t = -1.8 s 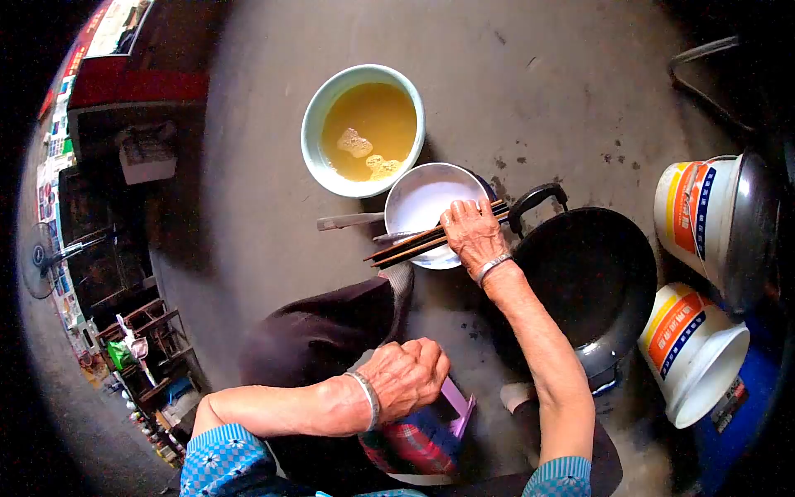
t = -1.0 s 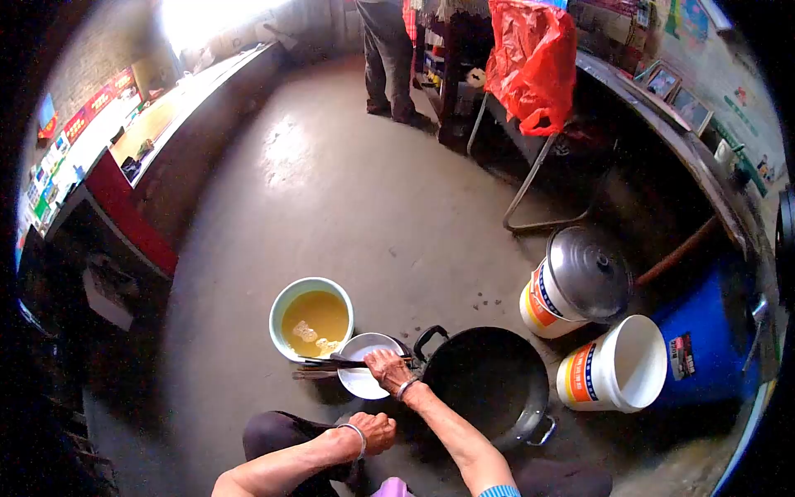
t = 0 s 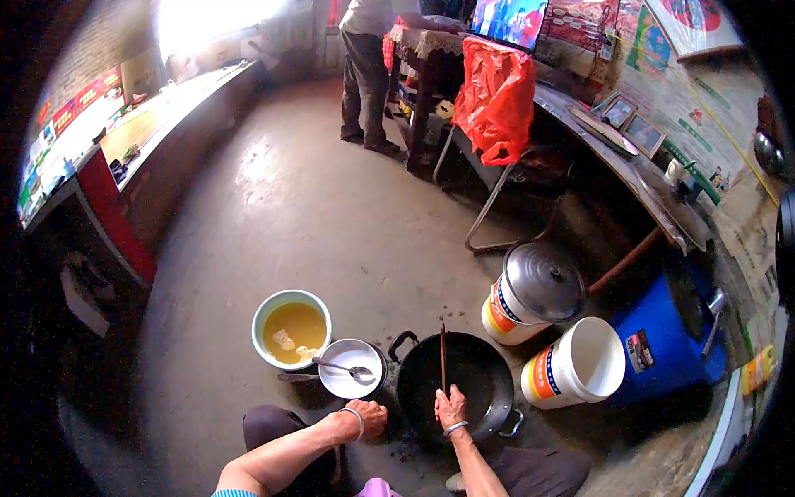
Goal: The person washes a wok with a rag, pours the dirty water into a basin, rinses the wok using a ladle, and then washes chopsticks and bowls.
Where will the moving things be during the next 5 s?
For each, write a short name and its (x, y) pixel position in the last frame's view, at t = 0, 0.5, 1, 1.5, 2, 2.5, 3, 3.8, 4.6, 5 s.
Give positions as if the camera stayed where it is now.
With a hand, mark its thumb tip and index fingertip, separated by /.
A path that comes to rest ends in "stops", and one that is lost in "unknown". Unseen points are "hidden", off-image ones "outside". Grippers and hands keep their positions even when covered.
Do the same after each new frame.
bundle of dark wooden chopsticks: (443, 370) (447, 384) (458, 398) (458, 401) (455, 404) (454, 405) (468, 390) (439, 386) (445, 389) (469, 389)
left hand: (380, 420)/(376, 415) (381, 420)/(374, 414) (382, 421)/(375, 415) (381, 421)/(376, 414) (381, 419)/(376, 413) (381, 421)/(376, 413) (377, 419)/(375, 409) (391, 423)/(391, 404) (380, 423)/(380, 410) (351, 375)/(354, 366)
right hand: (439, 390)/(444, 397) (442, 404)/(448, 410) (448, 415)/(454, 419) (447, 417)/(453, 420) (445, 420)/(451, 424) (444, 419)/(447, 423) (460, 398)/(461, 399) (448, 387)/(451, 369) (451, 394)/(452, 389) (450, 395)/(448, 395)

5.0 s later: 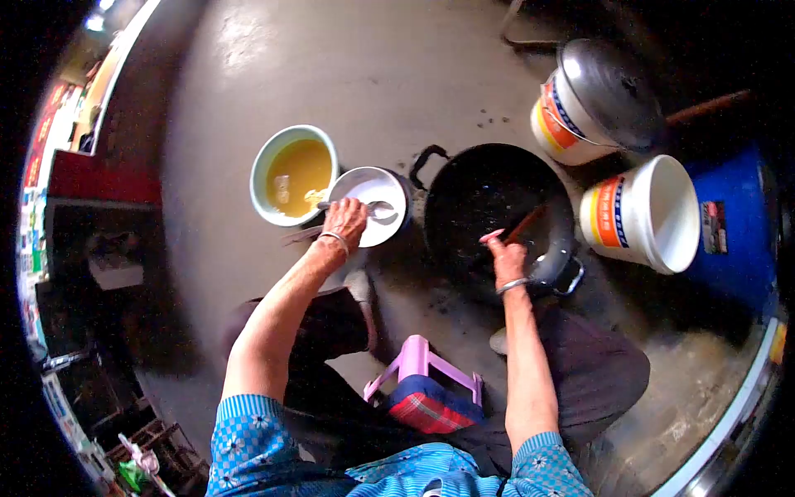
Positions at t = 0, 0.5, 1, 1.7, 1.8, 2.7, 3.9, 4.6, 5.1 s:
bundle of dark wooden chopsticks: (517, 231) (551, 232) (548, 236) (501, 214) (486, 223) (497, 224) (554, 224) (595, 192) (598, 191)
metal spoon: (365, 207) (368, 213) (482, 217) (507, 208) (493, 216) hidden (548, 213) (588, 206) (586, 202)
white bowl with blue floral pattern: (368, 206) (368, 206) (368, 206) (368, 206) (368, 206) (364, 209) (349, 217) (489, 242) (507, 216)
left hand: (358, 225)/(361, 211) (356, 226)/(360, 218) (483, 230)/(483, 227) (375, 219)/(373, 209) (354, 226)/(346, 220) (346, 234)/(344, 234) (331, 228)/(319, 213) (460, 236)/(454, 234) (476, 228)/(474, 227)
right hand: (491, 239)/(489, 239) (539, 228)/(536, 229) (531, 246)/(533, 244) (507, 224)/(510, 210) (498, 232)/(498, 220) (502, 241)/(506, 236) (567, 236)/(566, 226) (601, 218)/(608, 218) (597, 215)/(599, 221)

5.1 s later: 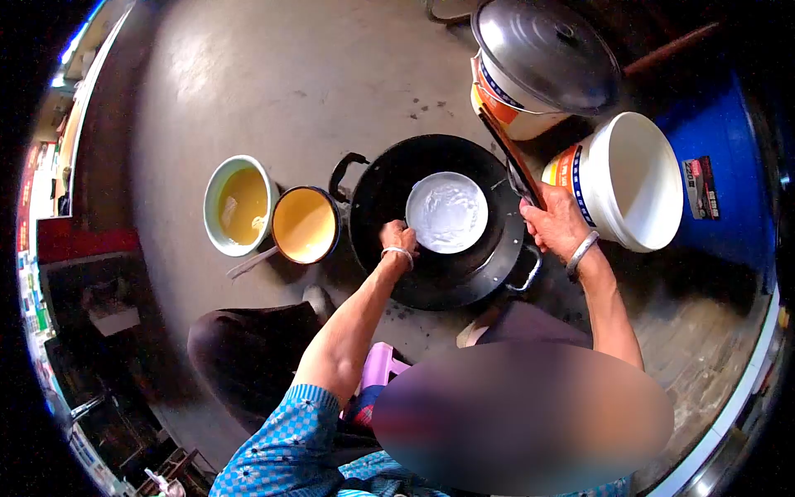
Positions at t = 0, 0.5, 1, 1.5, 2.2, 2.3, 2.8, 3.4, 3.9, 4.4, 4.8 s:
bundle of dark wooden chopsticks: (524, 176) (509, 183) (491, 175) (488, 171) (509, 183) (500, 183) (479, 201) (468, 221) (483, 219) (467, 203) (487, 249)
metal spoon: (518, 189) (498, 187) (481, 180) (480, 178) (488, 196) (488, 198) (491, 205) hidden hidden hidden (488, 223)
white bowl with blue floral pattern: (446, 212) (449, 211) (449, 211) (449, 211) (449, 211) (449, 211) (449, 211) (427, 198) (433, 222) (461, 233) (470, 265)
yellow enamel bowl with dark rim: (304, 225) (304, 225) (307, 225) (302, 231) (297, 236) (301, 236) (321, 233) (307, 233) (211, 222) (190, 217) (188, 224)
left hand: (412, 231)/(412, 230) (299, 249)/(304, 248) (300, 254)/(297, 260) (287, 257)/(286, 259) (291, 272)/(284, 261) (296, 277)/(289, 258) (311, 275)/(312, 257) (289, 269)/(296, 245) (202, 229)/(195, 237) (208, 233)/(172, 220) (203, 245)/(160, 234)
right hand: (526, 208)/(530, 214) (506, 212)/(508, 209) (490, 204)/(491, 202) (488, 200)/(491, 200) (511, 203)/(516, 199) (509, 208)/(511, 204) (486, 221)/(490, 218) (452, 222)/(460, 229) (466, 231)/(475, 229) (494, 218)/(493, 188) (506, 251)/(507, 228)

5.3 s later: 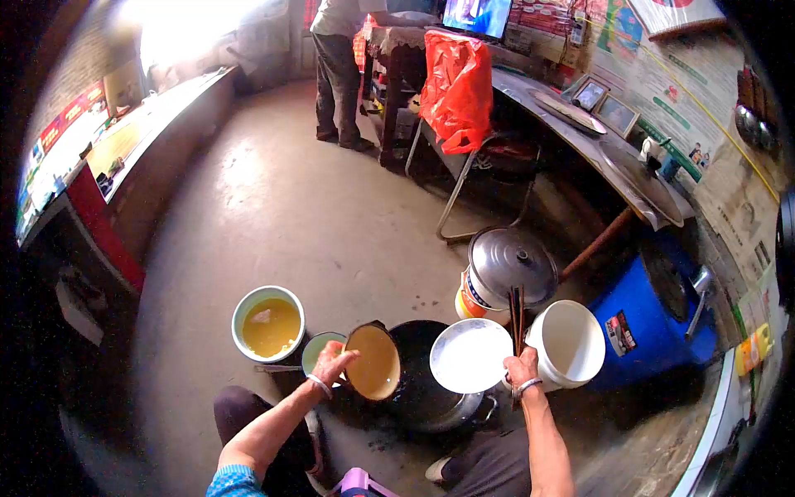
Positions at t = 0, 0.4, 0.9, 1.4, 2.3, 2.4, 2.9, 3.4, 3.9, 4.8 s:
bundle of dark wooden chopsticks: (517, 342) (537, 344) (543, 346) (549, 346) (545, 339) (546, 339) (550, 338) (544, 338) (550, 334) (553, 344)
metal spoon: (496, 347) (515, 346) (538, 345) (541, 347) (537, 338) (538, 338) (542, 337) (539, 336) (542, 339) (548, 345)
white bowl with blue floral pattern: (472, 355) (484, 354) (492, 351) (499, 347) (494, 338) (495, 339) (498, 338) (498, 335) (512, 340) (503, 342)
yellow enamel bowl with dark rim: (371, 362) (404, 390) (416, 394) (428, 384) (420, 373) (421, 378) (431, 374) (424, 365) (430, 356) (419, 396)
left hand: (359, 352)/(348, 348) (400, 383)/(383, 379) (421, 384)/(395, 383) (411, 380)/(412, 387) (401, 369)/(398, 367) (404, 372)/(400, 374) (414, 370)/(413, 366) (414, 357)/(420, 343) (415, 347)/(412, 333) (400, 386)/(395, 385)
right hand: (509, 361)/(517, 358) (521, 364)/(535, 356) (526, 361)/(539, 356) (533, 356)/(539, 352) (527, 350)/(532, 344) (529, 351)/(533, 345) (529, 350)/(537, 347) (528, 347)/(537, 349) (538, 353)/(547, 359) (536, 357)/(549, 358)

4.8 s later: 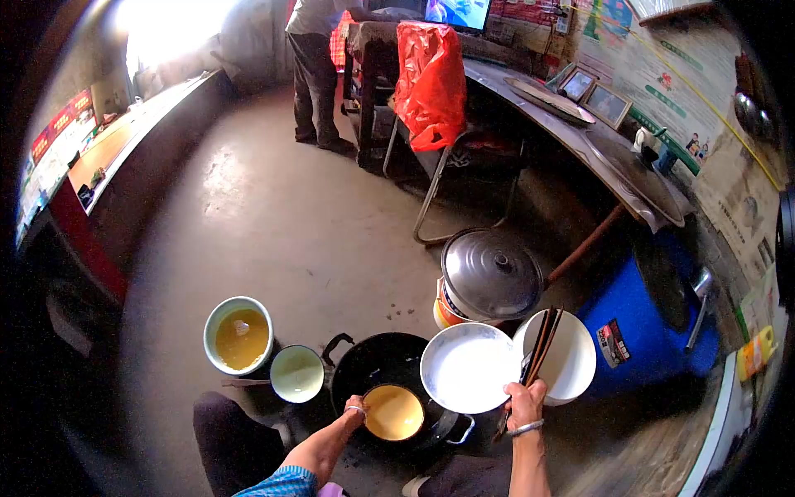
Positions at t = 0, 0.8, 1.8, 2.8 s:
yellow enamel bowl with dark rim: (393, 413) (396, 396) (404, 376) (382, 364)
left hand: (372, 402)/(368, 401) (376, 389)/(371, 387) (394, 375)/(401, 354) (357, 369)/(359, 357)

